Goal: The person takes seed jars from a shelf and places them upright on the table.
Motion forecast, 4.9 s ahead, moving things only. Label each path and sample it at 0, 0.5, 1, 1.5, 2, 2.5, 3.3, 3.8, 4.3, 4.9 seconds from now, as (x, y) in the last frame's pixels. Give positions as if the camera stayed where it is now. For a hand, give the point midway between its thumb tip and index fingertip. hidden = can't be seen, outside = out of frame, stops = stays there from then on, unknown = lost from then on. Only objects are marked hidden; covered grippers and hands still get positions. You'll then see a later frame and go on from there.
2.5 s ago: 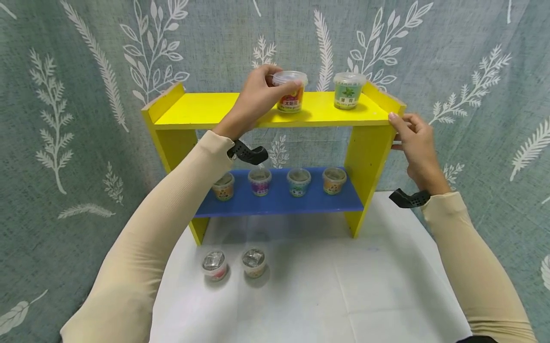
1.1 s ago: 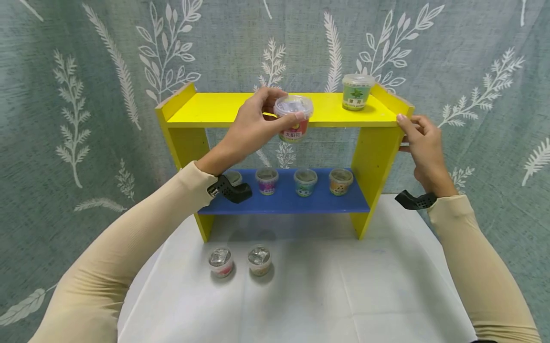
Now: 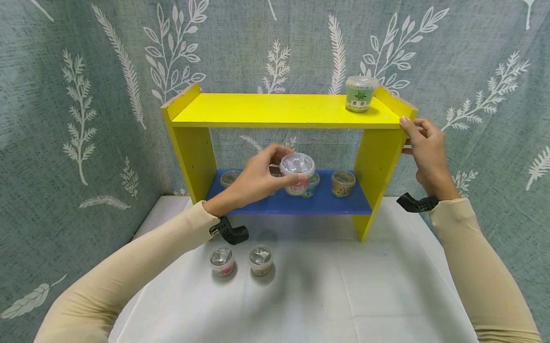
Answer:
seed jar with red label: (297, 173) (296, 186) (292, 200) (293, 217) (292, 229) (293, 238) (299, 252) (304, 257) (305, 261) (305, 264)
left hand: (290, 167) (289, 180) (285, 194) (286, 212) (286, 226) (286, 236) (293, 249) (298, 253) (300, 259) (299, 259)

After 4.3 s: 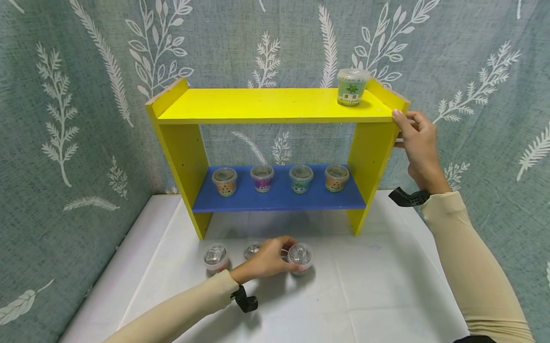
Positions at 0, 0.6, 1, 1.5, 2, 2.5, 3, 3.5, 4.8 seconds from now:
left hand: (294, 255) (293, 256) (297, 229) (304, 181) (326, 118) (337, 80) (342, 72) (346, 78) (347, 81)

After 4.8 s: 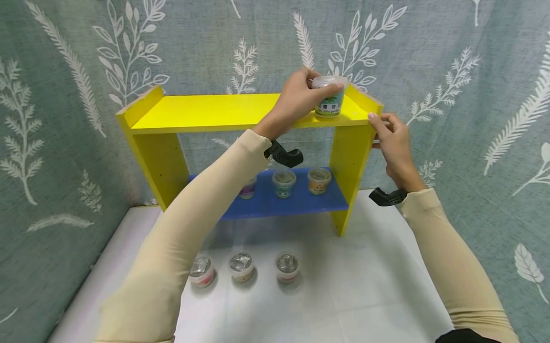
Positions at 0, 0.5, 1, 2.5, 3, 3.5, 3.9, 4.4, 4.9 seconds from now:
seed jar with green label: (328, 96) (330, 108) (330, 133) (324, 218) (323, 235) (321, 248) (319, 252) (319, 254) (319, 257)
left hand: (322, 86) (322, 98) (322, 123) (316, 214) (316, 232) (315, 245) (313, 249) (314, 253) (314, 255)

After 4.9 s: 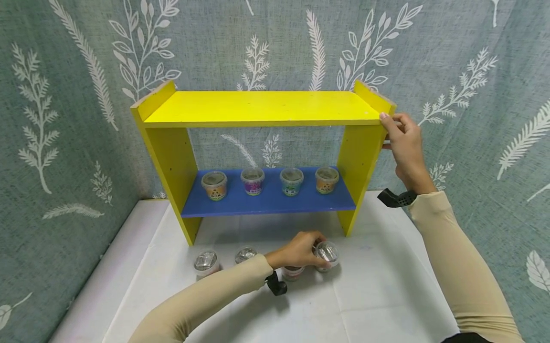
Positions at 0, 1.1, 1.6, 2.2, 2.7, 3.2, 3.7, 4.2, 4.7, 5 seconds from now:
left hand: (321, 254) (306, 228) (269, 199) (225, 177) (209, 174) (203, 176) (205, 176) (208, 179) stops

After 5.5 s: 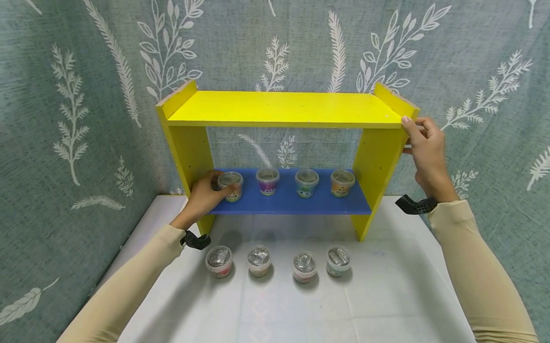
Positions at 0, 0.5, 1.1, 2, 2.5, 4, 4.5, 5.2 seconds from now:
seed jar with orange label: (230, 186) (228, 192) (229, 200) (228, 214) (232, 227) (239, 269) (241, 276) (243, 279)
left hand: (225, 179) (223, 184) (224, 193) (223, 207) (227, 222) (234, 266) (237, 273) (239, 277)

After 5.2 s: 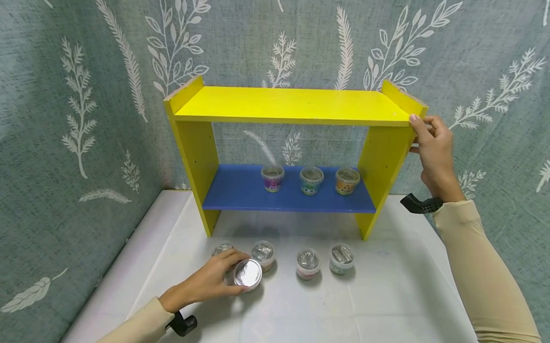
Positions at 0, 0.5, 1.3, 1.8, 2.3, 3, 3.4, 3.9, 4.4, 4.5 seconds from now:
left hand: (243, 272) (242, 274) (238, 272) (241, 237) (248, 214) (250, 186) (254, 178) (260, 173) stops

